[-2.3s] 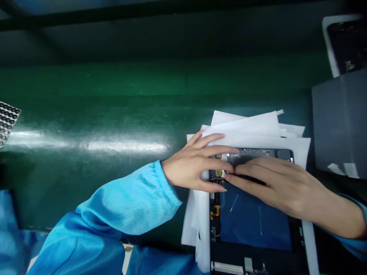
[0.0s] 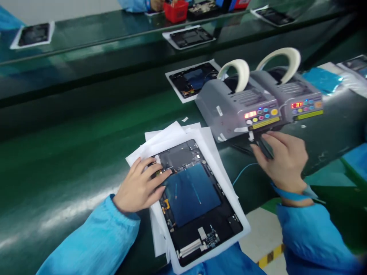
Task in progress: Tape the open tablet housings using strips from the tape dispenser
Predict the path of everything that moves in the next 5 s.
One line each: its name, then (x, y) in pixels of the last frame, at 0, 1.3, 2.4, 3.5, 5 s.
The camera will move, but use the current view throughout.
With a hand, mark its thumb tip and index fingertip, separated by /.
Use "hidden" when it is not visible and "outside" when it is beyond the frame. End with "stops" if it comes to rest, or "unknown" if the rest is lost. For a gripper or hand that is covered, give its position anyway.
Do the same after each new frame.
short white tape strip: (251, 136) (201, 176) (199, 169) (200, 153) (195, 159)
left hand: (162, 184)/(170, 172) (191, 162)/(189, 165) (195, 158)/(193, 159) (194, 168)/(195, 160) (147, 155)/(148, 157)
right hand: (256, 153)/(263, 137) (206, 172)/(201, 159) (203, 164)/(197, 153) (206, 160)/(200, 152) (204, 176)/(197, 164)

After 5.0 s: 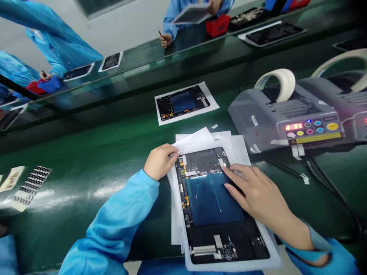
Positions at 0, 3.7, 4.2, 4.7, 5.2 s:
open tablet housing on white sheet: (217, 203) (34, 224) hidden hidden hidden
open tablet housing on white sheet: (183, 102) (230, 195) (222, 195) stops
short white tape strip: hidden (298, 149) (298, 148) (297, 151) (196, 145)
left hand: (176, 152)/(176, 154) (211, 268)/(219, 259) (210, 249)/(206, 248) (207, 218)/(203, 206) (198, 168)/(196, 154)
right hand: (228, 182)/(223, 168) (269, 205)/(265, 184) (302, 163)/(312, 150) (308, 165)/(299, 159) (204, 150)/(201, 148)

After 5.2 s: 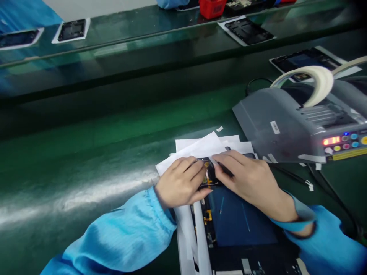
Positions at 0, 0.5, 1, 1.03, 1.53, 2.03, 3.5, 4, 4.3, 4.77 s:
short white tape strip: (212, 161) (204, 160) (204, 161) (204, 161) hidden hidden (208, 165) stops
short white tape strip: hidden hidden hidden hidden hidden (311, 158) (234, 208) (219, 210) (217, 207) (218, 204)
left hand: (216, 191)/(207, 168) (212, 188)/(206, 170) (210, 186)/(206, 170) (211, 186)/(206, 170) (208, 186)/(207, 168) (198, 178)/(206, 164) unknown
right hand: (219, 164)/(214, 161) (213, 167)/(211, 164) (211, 169)/(208, 163) (211, 169)/(208, 163) (214, 175)/(207, 167) (321, 188)/(341, 174) (233, 201)/(225, 183) (225, 205)/(217, 181) (221, 202)/(213, 174) (221, 197)/(213, 172)

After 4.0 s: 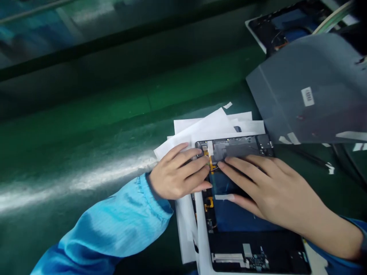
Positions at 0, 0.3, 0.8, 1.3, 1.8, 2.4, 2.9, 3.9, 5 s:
short white tape strip: (224, 197) (226, 192) (226, 190) (206, 169) (208, 167) (216, 168) hidden hidden hidden
short white tape strip: hidden hidden hidden hidden hidden hidden outside (315, 194) (313, 186)
left hand: (213, 189)/(208, 169) (212, 192)/(214, 170) (214, 188)/(218, 167) (217, 193)/(219, 168) (216, 194)/(216, 169) (212, 192)/(213, 170) (206, 182)/(219, 164) (256, 160)/(248, 161) (265, 158)/(257, 160)
right hand: (230, 192)/(222, 166) (225, 189)/(218, 158) (226, 184)/(218, 156) (241, 177)/(218, 172) (241, 168)/(218, 171) (240, 168)/(217, 169) (349, 163)/outside (270, 180)/(272, 158) (269, 178)/(266, 151)

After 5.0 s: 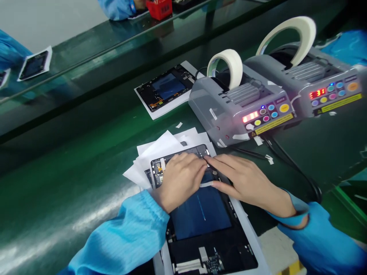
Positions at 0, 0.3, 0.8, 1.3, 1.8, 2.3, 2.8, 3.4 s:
open tablet housing on white sheet: (200, 212) (200, 212) (200, 212) (200, 212) (200, 212) (200, 212) (200, 212) (208, 214)
short white tape strip: (206, 184) (206, 183) (205, 184) (204, 183) (193, 158) (191, 162) (204, 174) (204, 174)
left hand: (205, 165)/(204, 168) (203, 164)/(202, 166) (203, 166)/(202, 168) (201, 177)/(204, 169) stops
right hand: (211, 181)/(206, 159) (212, 180)/(206, 159) (211, 181)/(207, 161) (211, 183)/(206, 164) (213, 170)/(203, 163) (212, 171)/(206, 167) (214, 187)/(206, 173) (223, 181)/(217, 159)

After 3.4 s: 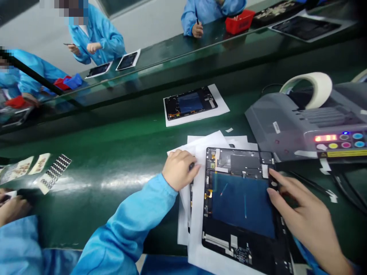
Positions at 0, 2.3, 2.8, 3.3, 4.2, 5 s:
open tablet housing on white sheet: (243, 208) (109, 171) (109, 171) hidden hidden hidden
open tablet housing on white sheet: (190, 103) (232, 209) stops
short white tape strip: hidden (331, 165) (334, 161) (226, 180) (200, 153) (206, 158)
left hand: (198, 164)/(195, 164) (204, 232)/(213, 223) (186, 196)/(190, 194) (203, 181)/(201, 163) (203, 182)/(205, 164) (201, 179)/(209, 164)

